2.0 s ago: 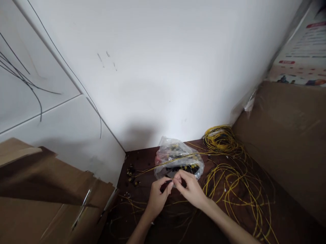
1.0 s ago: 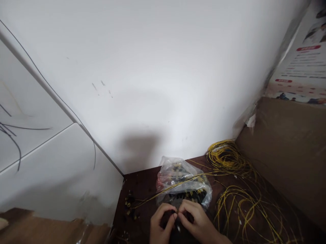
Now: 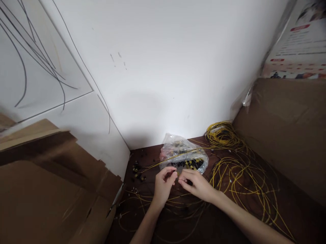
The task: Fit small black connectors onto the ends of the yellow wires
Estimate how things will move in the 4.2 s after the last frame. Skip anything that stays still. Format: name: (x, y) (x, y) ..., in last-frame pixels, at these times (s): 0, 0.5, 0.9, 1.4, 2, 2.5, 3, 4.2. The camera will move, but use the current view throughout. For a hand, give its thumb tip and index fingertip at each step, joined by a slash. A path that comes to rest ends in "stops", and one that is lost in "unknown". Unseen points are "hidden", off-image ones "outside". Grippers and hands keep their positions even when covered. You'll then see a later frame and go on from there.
thin yellow wire: (180, 178) (182, 171) (186, 170) (187, 168) (190, 167) (191, 167) (191, 166) (189, 169)
small black connector: (175, 171) (177, 172) (179, 173) stops
left hand: (177, 173)/(177, 171) (178, 173)/(179, 173) (181, 175)/(181, 174) (183, 177)/(180, 173) (183, 177)/(182, 173) (182, 177)/(184, 172) (181, 175)/(184, 169) (183, 177)/(187, 183)
right hand: (180, 181)/(181, 186) (183, 173)/(182, 172) (184, 172)/(183, 173) (183, 172)/(183, 174) (185, 170)/(184, 171) (187, 170)/(186, 171) (186, 171)/(185, 171) (187, 172)/(186, 175)

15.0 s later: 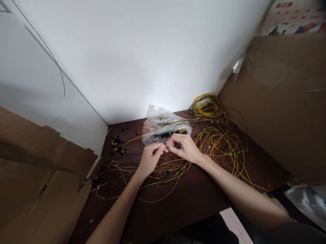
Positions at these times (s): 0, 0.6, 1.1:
left hand: (165, 146)/(168, 153) (164, 146)/(166, 141) (164, 146)/(166, 142)

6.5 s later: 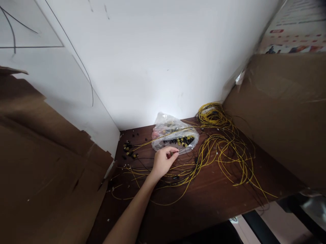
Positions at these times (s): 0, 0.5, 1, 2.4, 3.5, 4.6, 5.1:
thin yellow wire: (183, 152) (184, 152) (183, 152) (177, 147) stops
small black connector: (178, 151) (178, 152) (178, 151) (174, 147) stops
left hand: (177, 153)/(179, 152) (177, 154)/(179, 152) (177, 153)/(179, 152) (175, 150)/(174, 147) stops

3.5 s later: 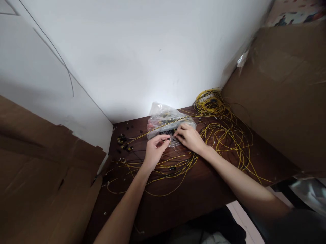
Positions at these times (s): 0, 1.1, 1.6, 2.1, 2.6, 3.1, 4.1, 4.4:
small yellow connector cap: hidden hidden (172, 131) (172, 133) (169, 136) stops
left hand: (170, 141)/(171, 138) (169, 141)/(169, 136) (170, 140)/(169, 136) (169, 140)/(169, 137) (170, 140)/(168, 137) (169, 141)/(168, 138) (169, 141)/(168, 132) (170, 142)/(170, 137)
right hand: (177, 136)/(174, 137) (171, 139)/(170, 135) (178, 135)/(171, 132) (173, 135)/(172, 134) (170, 138)/(171, 137) (169, 138)/(170, 138) (170, 138)/(168, 137) (176, 133)/(172, 132)

